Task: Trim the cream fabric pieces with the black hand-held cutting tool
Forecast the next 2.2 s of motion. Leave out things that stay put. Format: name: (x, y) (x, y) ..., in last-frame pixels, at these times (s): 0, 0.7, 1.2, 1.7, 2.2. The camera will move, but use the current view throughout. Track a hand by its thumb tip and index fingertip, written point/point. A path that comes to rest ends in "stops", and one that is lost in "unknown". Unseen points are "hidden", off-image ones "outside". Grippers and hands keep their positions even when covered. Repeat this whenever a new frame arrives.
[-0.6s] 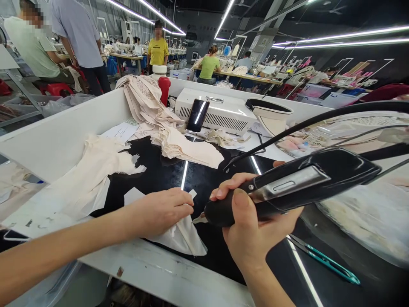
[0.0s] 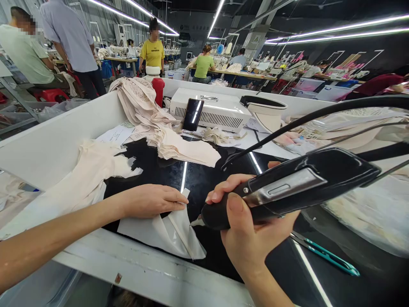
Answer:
black hand-held cutting tool: (289, 188) (286, 186) (278, 175) (268, 171) (260, 164)
left hand: (165, 202)/(185, 211) (169, 212)/(188, 226) stops
right hand: (226, 187)/(264, 178) (225, 186)/(270, 165) (220, 175)/(258, 170) (219, 170)/(256, 164) (215, 165)/(251, 160)

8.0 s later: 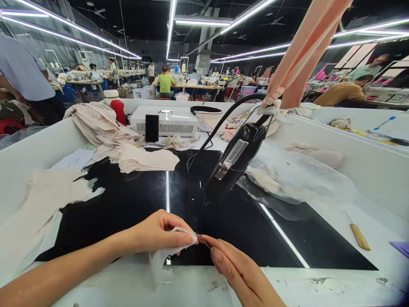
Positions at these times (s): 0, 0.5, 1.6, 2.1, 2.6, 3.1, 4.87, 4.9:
teal thread snips: (204, 241) (200, 240) (197, 239) (196, 240) (195, 241) (193, 241) (251, 246) (255, 241)
cream fabric piece: (165, 252) (163, 256) (163, 258) (163, 260) (163, 262) (161, 261) (171, 261) (172, 260)
left hand: (197, 240)/(194, 247) (195, 246)/(193, 253) (194, 246)/(192, 254) (196, 247)/(193, 256) (195, 250)/(193, 259) (194, 252)/(190, 263) (196, 246)/(191, 257) (195, 245)/(191, 256)
right hand: (213, 246)/(196, 235) (206, 250)/(190, 241) (204, 245)/(190, 245) (201, 246)/(190, 249) (200, 246)/(190, 248) (198, 246)/(190, 255) (252, 244)/(242, 232) (252, 244)/(242, 232)

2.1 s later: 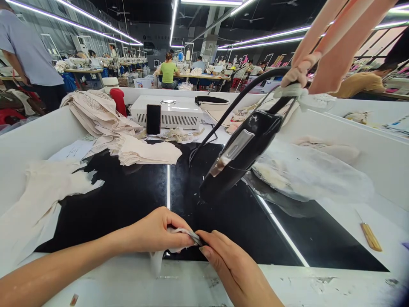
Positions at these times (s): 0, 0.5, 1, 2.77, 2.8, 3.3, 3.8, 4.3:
teal thread snips: (199, 240) (199, 241) (196, 242) (258, 245) (262, 240) (234, 207) (247, 215) hidden
cream fabric piece: (163, 253) (163, 255) (161, 255) (172, 255) (172, 254) (153, 248) (146, 222) (141, 142)
left hand: (197, 242)/(194, 250) (196, 245)/(194, 254) (195, 247)/(190, 257) (197, 241)/(192, 251) (197, 240)/(191, 250) (168, 219)/(167, 226) (151, 191)/(152, 194) (125, 116)/(131, 124)
right hand: (202, 241)/(191, 242) (202, 241)/(190, 242) (200, 241)/(190, 249) (255, 240)/(244, 227) (255, 240)/(244, 227) (228, 210)/(226, 198) (160, 235)/(162, 198) (156, 140)/(156, 145)

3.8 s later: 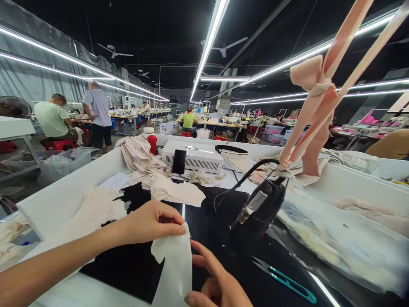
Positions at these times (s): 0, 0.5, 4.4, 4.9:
cream fabric piece: (174, 269) (172, 182) hidden hidden
cream fabric piece: hidden hidden (167, 249) (183, 271)
left hand: (185, 231)/(183, 236) (166, 161)/(167, 166) (176, 230)/(176, 230) (177, 261)/(179, 265)
right hand: (186, 292)/(187, 244) (185, 182)/(182, 186) unknown

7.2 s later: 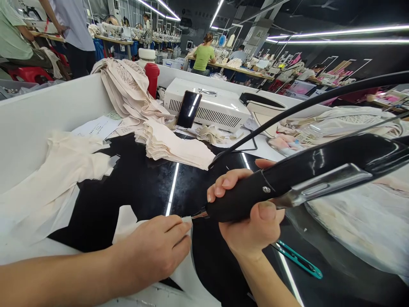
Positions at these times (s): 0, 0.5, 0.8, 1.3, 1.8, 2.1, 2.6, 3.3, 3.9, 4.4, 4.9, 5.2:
black hand-held cutting tool: (305, 181) (307, 178) (304, 178) (301, 181) (299, 181) (297, 180) (292, 180) (372, 241) (401, 256) (393, 251) (388, 260) (389, 256)
cream fabric piece: (181, 268) (181, 272) (181, 271) (181, 271) (181, 272) (181, 272) (182, 272) (146, 209) stops
left hand: (182, 240)/(187, 239) (182, 243)/(189, 238) (184, 241)/(190, 238) (183, 243)/(189, 238) (183, 242)/(189, 237) (182, 243)/(189, 236) (183, 243)/(187, 236) (178, 226)/(185, 222) (189, 262)/(192, 242) (189, 266)/(193, 243) (187, 262)/(194, 239) (187, 263)/(194, 238)
right hand: (261, 198)/(258, 164) (264, 197)/(261, 164) (262, 199)/(259, 164) (256, 200)/(256, 166) (246, 197)/(255, 166) (246, 197)/(253, 166) (236, 199)/(247, 166) (301, 243)/(313, 200) (302, 255)/(312, 210) (297, 253)/(310, 211) (307, 259)/(316, 213) (305, 254)/(315, 213)

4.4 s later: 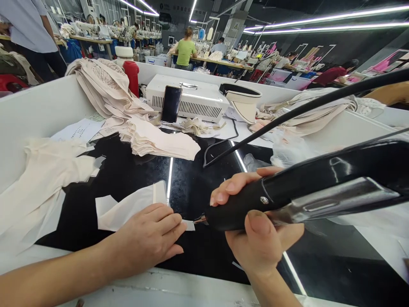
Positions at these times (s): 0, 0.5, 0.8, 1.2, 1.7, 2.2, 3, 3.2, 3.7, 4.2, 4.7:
black hand-held cutting tool: (307, 189) (305, 197) (306, 195) (302, 195) (294, 206) (288, 180) (294, 185) (293, 180) (287, 184) (301, 196) (305, 196)
left hand: (182, 248)/(184, 227) (180, 245)/(184, 223) (181, 245)/(185, 223) (182, 241)/(184, 225) (178, 235)/(178, 228) (180, 240)/(181, 232) (179, 239)/(180, 232) (178, 240)/(178, 232) (179, 239)/(178, 231) stops
right hand: (247, 207)/(261, 174) (254, 210)/(265, 175) (254, 207)/(265, 175) (245, 206)/(260, 177) (252, 214)/(267, 180) (226, 195)/(245, 167) (232, 192)/(251, 169) (230, 189)/(250, 167) (223, 199)/(241, 173) (241, 204)/(260, 178) (242, 201)/(259, 177)

